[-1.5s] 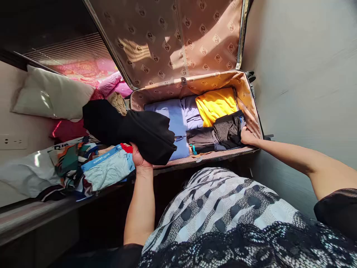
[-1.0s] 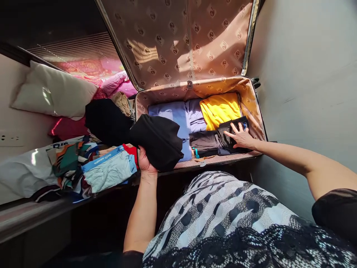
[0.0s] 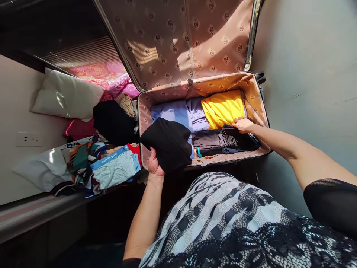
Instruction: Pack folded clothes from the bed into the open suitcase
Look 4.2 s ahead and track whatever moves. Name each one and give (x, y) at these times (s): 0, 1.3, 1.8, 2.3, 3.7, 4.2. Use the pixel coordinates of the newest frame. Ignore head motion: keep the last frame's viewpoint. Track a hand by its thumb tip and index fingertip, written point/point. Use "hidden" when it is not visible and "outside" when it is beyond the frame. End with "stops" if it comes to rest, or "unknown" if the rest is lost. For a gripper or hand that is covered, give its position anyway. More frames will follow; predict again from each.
black folded garment: (168, 144) (208, 139) (207, 140) (209, 141) (206, 141) (199, 142)
left hand: (150, 146)/(159, 137) (211, 144)/(204, 140) (206, 144)/(201, 140) (201, 141)/(207, 136) (160, 163)/(154, 152) (141, 174)/(132, 157)
right hand: (239, 130)/(234, 127) (213, 139)/(211, 130) (215, 147)/(217, 141) (227, 141)/(229, 138) (212, 145)/(208, 144) (188, 148)/(185, 144)

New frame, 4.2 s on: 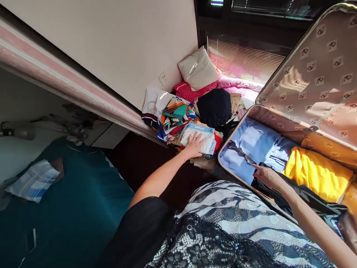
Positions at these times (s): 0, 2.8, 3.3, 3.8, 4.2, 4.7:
navy folded trousers: (214, 107) (323, 176) (318, 197) (308, 203) (318, 203) (305, 199)
left hand: (201, 156)/(206, 139) (305, 149)/(298, 141) (290, 174)/(288, 165) (283, 197)/(297, 185) (281, 201)/(292, 188) (272, 203)/(289, 204)

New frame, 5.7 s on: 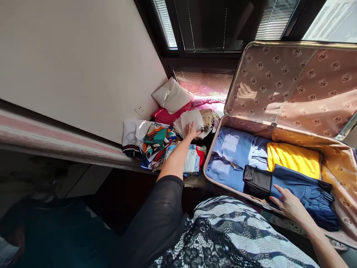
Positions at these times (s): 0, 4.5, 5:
off-white folded cloth: (191, 121) (224, 167) (224, 167)
tan elastic-waist shorts: (205, 119) hidden (193, 117)
right hand: (271, 196)/(270, 188) (243, 188)/(241, 183) (240, 185)/(238, 181)

